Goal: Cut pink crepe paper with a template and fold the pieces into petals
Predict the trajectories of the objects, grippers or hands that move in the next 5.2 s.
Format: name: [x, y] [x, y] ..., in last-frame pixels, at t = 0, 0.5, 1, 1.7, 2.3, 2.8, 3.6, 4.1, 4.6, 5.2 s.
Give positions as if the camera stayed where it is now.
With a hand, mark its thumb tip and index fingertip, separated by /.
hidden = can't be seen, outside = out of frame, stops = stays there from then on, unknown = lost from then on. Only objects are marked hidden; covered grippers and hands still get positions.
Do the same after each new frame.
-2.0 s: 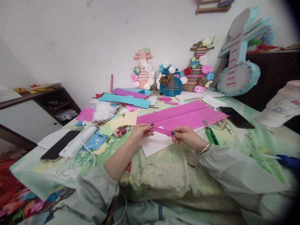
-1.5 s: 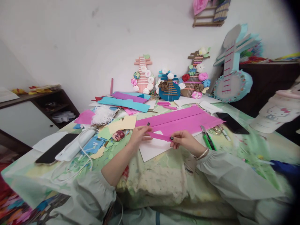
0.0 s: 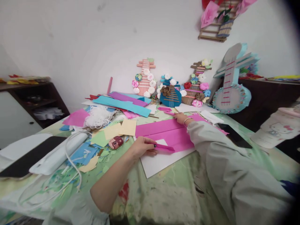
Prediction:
folded pink crepe paper petal: [163, 148] [160, 146] [158, 147] [158, 147] [164, 146] [165, 145] [165, 145] [166, 147] [167, 142] [165, 143]
folded pink crepe paper petal: [171, 114] [164, 124] [160, 144] [160, 144] [166, 145] [166, 144] hidden hidden hidden hidden
left hand: [159, 147]/[158, 144] [155, 143]/[155, 145] [154, 147]/[156, 141] [157, 145]/[156, 142] [162, 142]/[159, 140] [164, 153]/[163, 138] [163, 148]/[161, 140] [165, 147]/[162, 144] [159, 142]/[161, 138] [163, 143]/[160, 139]
right hand: [172, 120]/[171, 117] [173, 126]/[169, 127] [171, 148]/[164, 150] [170, 149]/[165, 153] [170, 154]/[165, 138] [170, 153]/[167, 141] [171, 148]/[167, 140] [172, 146]/[172, 146] [177, 145]/[171, 140] [174, 145]/[171, 140]

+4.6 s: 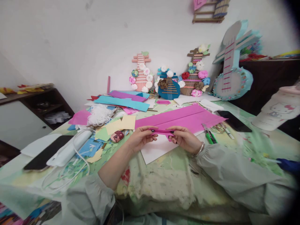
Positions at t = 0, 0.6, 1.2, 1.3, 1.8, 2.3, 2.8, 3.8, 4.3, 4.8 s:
folded pink crepe paper petal: [162, 132] [162, 132] [162, 134] [163, 134] [156, 129] [157, 129] [146, 113] [155, 126] [155, 129] [153, 133]
folded pink crepe paper petal: [163, 102] [163, 102] [163, 102] [163, 102] [163, 102] [161, 101] [159, 100] [158, 126] [159, 128] [157, 136]
left hand: [155, 132]/[157, 128] [158, 133]/[156, 129] [159, 135]/[156, 134] [160, 136]/[158, 135] [156, 130]/[154, 132] [155, 128]/[153, 133] [145, 122]/[143, 123] [154, 131]/[154, 129] [155, 133]/[157, 130] [157, 137]/[158, 130]
right hand: [172, 133]/[167, 129] [169, 133]/[167, 129] [168, 134]/[167, 134] [168, 126]/[168, 126] [163, 100]/[163, 98] unknown

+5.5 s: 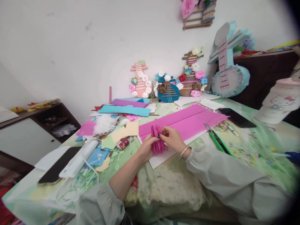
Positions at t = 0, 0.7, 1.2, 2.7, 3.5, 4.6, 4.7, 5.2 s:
left hand: [161, 138]/[161, 134] [161, 145]/[164, 140] [164, 148]/[166, 145] [157, 140]/[158, 140] [150, 142]/[152, 139] [149, 143]/[151, 138] [152, 144]/[153, 140] [154, 141]/[156, 139]
right hand: [160, 136]/[160, 136] [162, 137]/[161, 132] [163, 139]/[159, 139] [167, 137]/[165, 137] [167, 137]/[162, 137] [166, 137]/[162, 139] stops

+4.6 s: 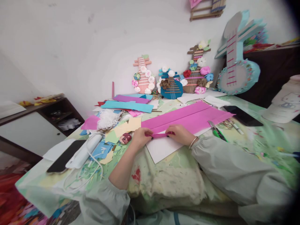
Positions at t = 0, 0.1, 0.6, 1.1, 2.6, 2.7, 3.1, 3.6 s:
folded pink crepe paper petal: [159, 135] [159, 135] [161, 135] [161, 129] [163, 107] [163, 107] [164, 103] [161, 102]
left hand: [151, 138]/[154, 134] [155, 139]/[156, 135] [156, 137]/[159, 135] [155, 131]/[154, 129] [159, 137]/[164, 133] [159, 137]/[164, 133] [155, 108]/[156, 107] [152, 105]/[151, 102]
right hand: [168, 133]/[165, 135] [169, 133]/[165, 135] [167, 133]/[165, 135] [170, 124]/[167, 127] [164, 105]/[165, 107] [164, 105]/[165, 107] [167, 99]/[167, 101] [162, 100]/[162, 101]

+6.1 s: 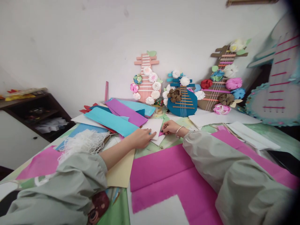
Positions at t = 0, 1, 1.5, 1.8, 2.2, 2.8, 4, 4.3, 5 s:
pale yellow card template: [121, 169] [121, 169] [121, 169] [121, 169] [121, 169] [122, 162] [206, 204] [215, 212] [217, 222]
left hand: [148, 140]/[156, 134] [150, 185]/[162, 174] outside outside outside [119, 169]/[114, 160] outside/[197, 191] outside/[206, 210] outside

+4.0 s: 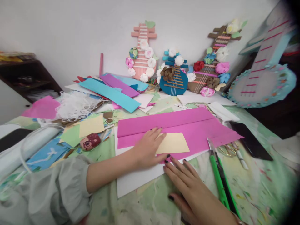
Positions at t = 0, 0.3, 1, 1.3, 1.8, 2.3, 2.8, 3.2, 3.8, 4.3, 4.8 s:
pale yellow card template: [172, 143] [177, 147] [176, 153] [174, 153] [173, 152] [173, 150] [181, 143] [175, 150] stops
left hand: [168, 155]/[168, 137] [167, 158]/[171, 147] [170, 168]/[171, 156] [168, 172]/[172, 159] [169, 170]/[173, 155] [169, 168]/[175, 155] [170, 183]/[165, 166] [173, 189]/[168, 173] [170, 193]/[169, 179] [168, 188]/[168, 178] [168, 190]/[167, 179]
right hand: [175, 190]/[163, 168] [177, 189]/[165, 171] [193, 165]/[184, 152] [194, 161]/[189, 149] [193, 161]/[191, 149] [193, 154]/[192, 148] [194, 142]/[195, 136] [188, 146]/[188, 141] stops

